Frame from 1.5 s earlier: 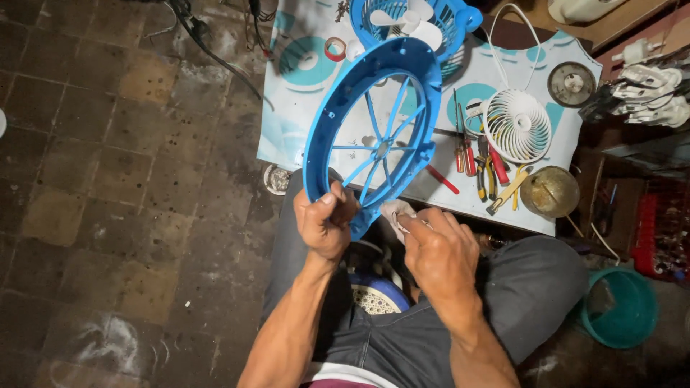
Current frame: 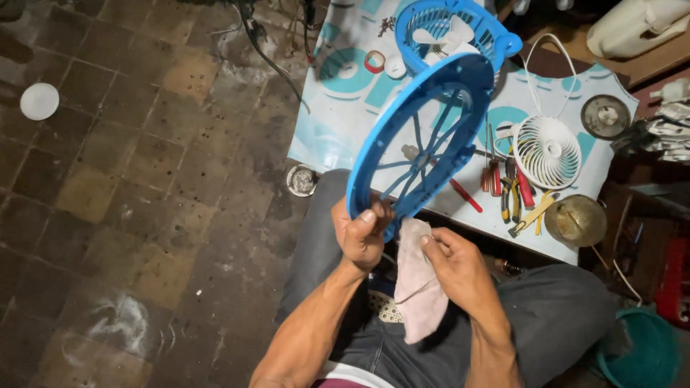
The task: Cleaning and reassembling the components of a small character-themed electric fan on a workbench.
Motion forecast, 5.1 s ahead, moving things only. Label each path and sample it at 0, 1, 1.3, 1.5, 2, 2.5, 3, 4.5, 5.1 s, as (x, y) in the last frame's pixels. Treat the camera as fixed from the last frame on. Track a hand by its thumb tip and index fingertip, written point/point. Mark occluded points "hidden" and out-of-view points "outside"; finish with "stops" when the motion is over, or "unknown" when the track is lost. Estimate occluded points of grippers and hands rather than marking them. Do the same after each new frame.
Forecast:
blue spoked fan cover: (420, 145) (413, 147) (448, 164) (467, 182) (427, 160) (356, 137) (343, 137) (436, 156) (445, 164)
pale pink cloth: (418, 280) (474, 256) (455, 266) (454, 262) (464, 259) (495, 219) (495, 176) (530, 187) (530, 187)
red toothbrush: (464, 194) (464, 194) (464, 194) (464, 194) (464, 194) (464, 194) (464, 194) (509, 207) (486, 227)
left hand: (374, 210)/(373, 223) (349, 216)/(365, 215) (388, 242)/(396, 235) (417, 259)/(417, 254) (371, 227)/(375, 225) (313, 198)/(328, 201) (293, 184)/(313, 188) (373, 193)/(389, 200) (386, 210)/(399, 211)
right hand: (423, 240)/(417, 248) (482, 233)/(483, 222) (476, 234)/(470, 226) (466, 229)/(464, 232) (479, 227)/(476, 220) (514, 200)/(519, 187) (457, 194)/(462, 177) (542, 207)/(533, 214) (517, 226)/(510, 229)

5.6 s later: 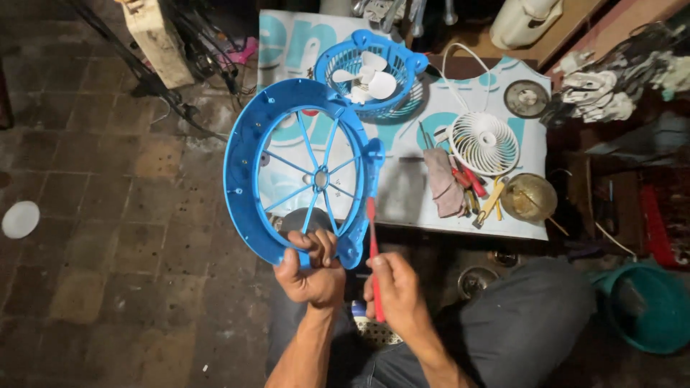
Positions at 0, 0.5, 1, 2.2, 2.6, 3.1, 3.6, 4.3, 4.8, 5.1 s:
blue spoked fan cover: (310, 175) (301, 177) (317, 182) (299, 180) (301, 179) (299, 187) (296, 188) (289, 186) (284, 184) (277, 178)
red toothbrush: (374, 257) (395, 233) (390, 225) (379, 250) (394, 236) (380, 249) (380, 257) (404, 251) (378, 270) (373, 269)
left hand: (293, 251)/(310, 249) (298, 255)/(308, 253) (300, 256)/(316, 254) (290, 259)/(308, 256) (297, 259)/(310, 255) (289, 258)/(305, 257) (283, 252)/(301, 255) (290, 262)/(300, 256) (287, 261)/(298, 257) (279, 264)/(291, 258)
right hand: (377, 260)/(367, 268) (394, 251)/(391, 262) (392, 241)/(389, 247) (382, 256)/(374, 268) (386, 262)/(392, 263) (383, 258)/(382, 269) (381, 264)/(386, 278) (404, 260)/(404, 269) (381, 288)/(383, 299) (386, 295)/(387, 306)

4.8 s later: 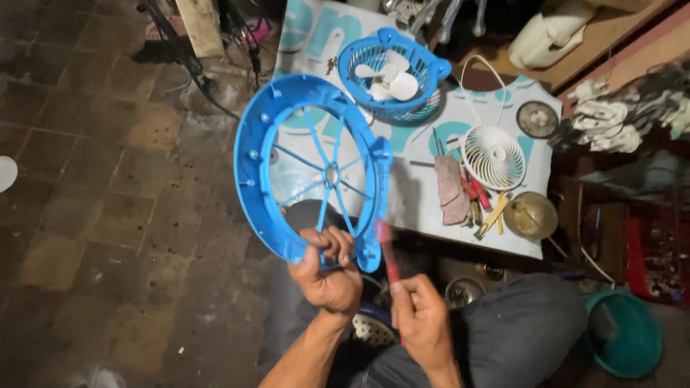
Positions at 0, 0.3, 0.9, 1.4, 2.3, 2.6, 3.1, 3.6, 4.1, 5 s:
blue spoked fan cover: (320, 171) (315, 164) (347, 168) (333, 164) (362, 178) (357, 177) (388, 194) (379, 187) (355, 182) (371, 243)
red toothbrush: (391, 269) (385, 268) (398, 268) (404, 279) (390, 273) (491, 238) (509, 230) (477, 239) (455, 240) (451, 207)
left hand: (316, 250)/(325, 247) (307, 251)/(319, 247) (317, 242)/(331, 241) (298, 229)/(315, 229) (309, 219)/(323, 226) (291, 215)/(309, 224) (319, 225)/(335, 232) (313, 216)/(328, 221) (294, 217)/(307, 223) (308, 245)/(315, 259)
right hand: (395, 288)/(396, 298) (399, 295)/(398, 305) (419, 290)/(421, 276) (420, 295)/(407, 309) (411, 290)/(426, 302) (516, 268)/(510, 269) (519, 233)/(515, 230) (487, 249)/(502, 260) (470, 250)/(450, 270) (468, 223)/(462, 226)

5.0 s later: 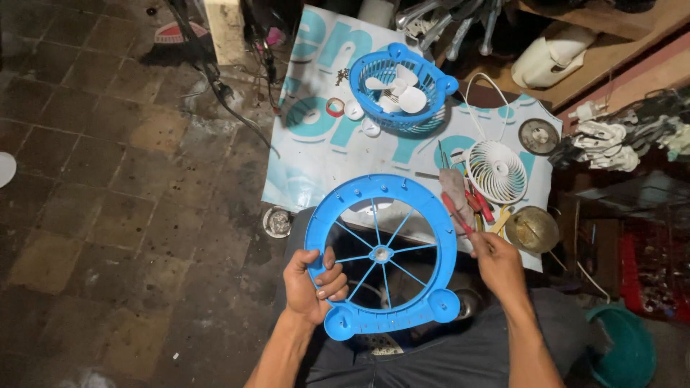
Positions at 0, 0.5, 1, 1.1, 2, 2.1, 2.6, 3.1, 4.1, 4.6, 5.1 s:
blue spoked fan cover: (381, 253) (383, 259) (389, 278) (381, 272) (385, 269) (385, 269) (385, 264) (395, 281) (351, 197) (344, 173) (351, 175)
pale pink cloth: (456, 196) (456, 196) (456, 196) (456, 196) (459, 199) (464, 196) (514, 159) (416, 228) (455, 240) (372, 264) (377, 270)
red toothbrush: (461, 220) (449, 200) (434, 210) (443, 216) (434, 202) stops
left hand: (318, 253)/(326, 267) (325, 248)/(332, 262) (342, 255)/(346, 270) (335, 252)/(339, 266) (336, 251)/(338, 266) (336, 251)/(338, 266) (334, 250)/(338, 264) (342, 258)/(347, 273) (301, 228)/(314, 234) (309, 235)/(320, 235) (326, 254)/(337, 248)
right hand: (475, 236)/(467, 239) (458, 217)/(451, 214) (440, 222)/(439, 227) (452, 234)/(453, 238) (464, 209)/(464, 191) (479, 199)/(473, 199) (529, 179)/(534, 167) (402, 217)/(410, 213) (466, 234)/(472, 224) (355, 289)/(365, 256) (364, 286)/(361, 258)

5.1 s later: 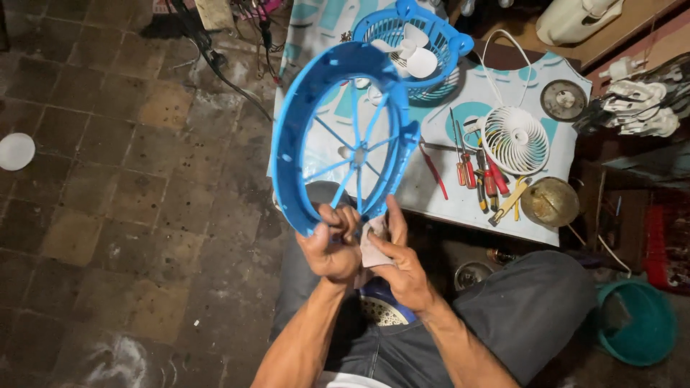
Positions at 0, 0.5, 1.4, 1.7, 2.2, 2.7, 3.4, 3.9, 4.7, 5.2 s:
blue spoked fan cover: (348, 145) (330, 138) (335, 148) (334, 145) (362, 154) (345, 153) (389, 181) (393, 184) (368, 184) (374, 189)
pale pink cloth: (374, 246) (379, 230) (387, 251) (415, 235) (371, 238) (506, 206) (461, 201) (454, 203) (517, 216) (485, 230)
left hand: (323, 229)/(335, 223) (295, 209)/(311, 210) (298, 221)/(315, 219) (290, 210)/(307, 212) (332, 236)/(341, 229) (287, 201)/(305, 209) (341, 245)/(344, 236) (339, 249)/(350, 245) (297, 223)/(314, 227) (303, 229)/(320, 232)
right hand: (365, 261)/(362, 233) (386, 250)/(362, 235) (377, 253)/(371, 230) (409, 242)/(407, 230) (370, 248)/(369, 232) (512, 209)/(511, 215) (460, 183)/(454, 185) (444, 205)/(455, 196) (521, 212)/(529, 203) (489, 215)/(521, 202)

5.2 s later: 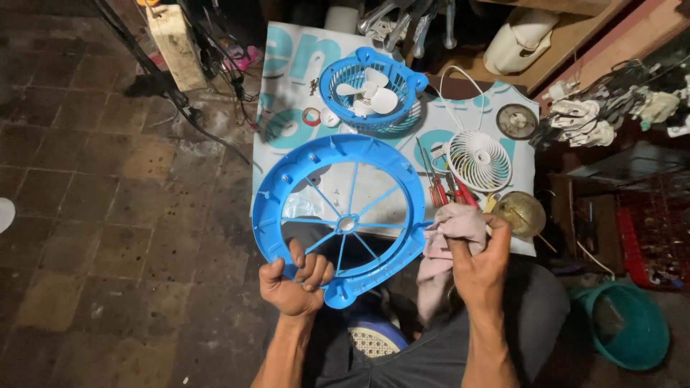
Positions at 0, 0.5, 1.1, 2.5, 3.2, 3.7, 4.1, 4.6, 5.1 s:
blue spoked fan cover: (343, 219) (372, 236) (377, 239) (370, 261) (351, 248) (352, 234) (372, 224) (336, 219) (359, 225)
pale pink cloth: (447, 246) (441, 213) (423, 230) (414, 253) (450, 255) (384, 292) (334, 296) (320, 317) (318, 319)
left hand: (279, 265)/(296, 266) (311, 278)/(318, 270) (324, 277)/(336, 278) (318, 281)/(329, 285) (286, 269)/(300, 278) (296, 263)/(334, 247) (359, 290)/(352, 251) (301, 281)/(325, 252) (317, 292)/(344, 266)
right hand: (450, 232)/(477, 217) (459, 218)/(451, 204) (435, 223)/(432, 207) (437, 238)/(423, 220) (461, 237)/(465, 220) (390, 264)/(395, 244) (347, 250)/(352, 250) (335, 297)/(319, 284) (333, 287)/(325, 280)

